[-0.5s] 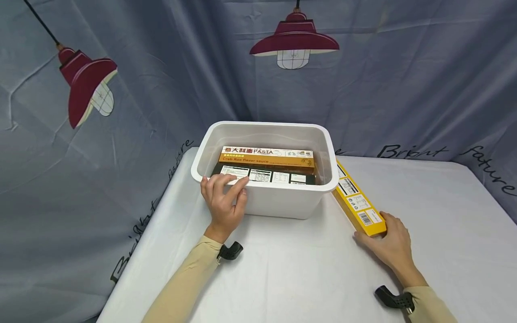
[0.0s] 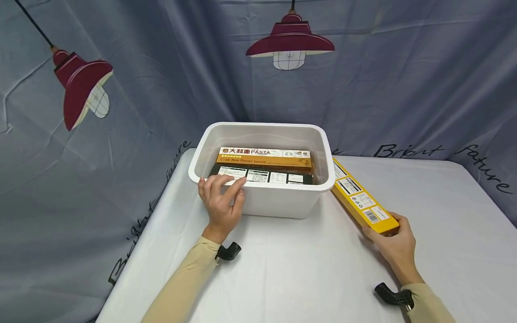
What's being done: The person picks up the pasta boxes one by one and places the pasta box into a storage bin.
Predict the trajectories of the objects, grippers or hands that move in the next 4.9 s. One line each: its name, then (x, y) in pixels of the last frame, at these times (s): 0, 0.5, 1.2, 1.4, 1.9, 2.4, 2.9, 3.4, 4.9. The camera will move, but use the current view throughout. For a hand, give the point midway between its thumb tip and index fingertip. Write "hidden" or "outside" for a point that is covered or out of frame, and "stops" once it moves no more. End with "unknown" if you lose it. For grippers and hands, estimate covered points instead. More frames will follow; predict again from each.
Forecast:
yellow pasta box: (356, 194) (359, 194) (360, 194) (359, 193) (364, 193) (382, 177) (404, 141) (360, 123) (260, 148)
right hand: (383, 222) (388, 218) (388, 215) (387, 216) (394, 214) (424, 197) (451, 159) (410, 130) (296, 139)

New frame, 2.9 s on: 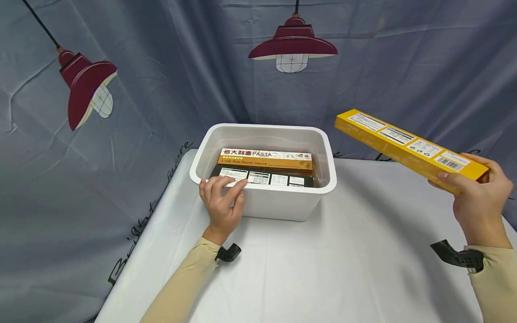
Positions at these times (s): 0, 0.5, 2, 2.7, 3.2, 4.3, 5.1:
yellow pasta box: (406, 144) (362, 126) (262, 150) (262, 154) (262, 156) (262, 161) (262, 161)
right hand: (453, 163) (412, 134) (298, 141) (302, 149) (302, 154) (301, 149) unknown

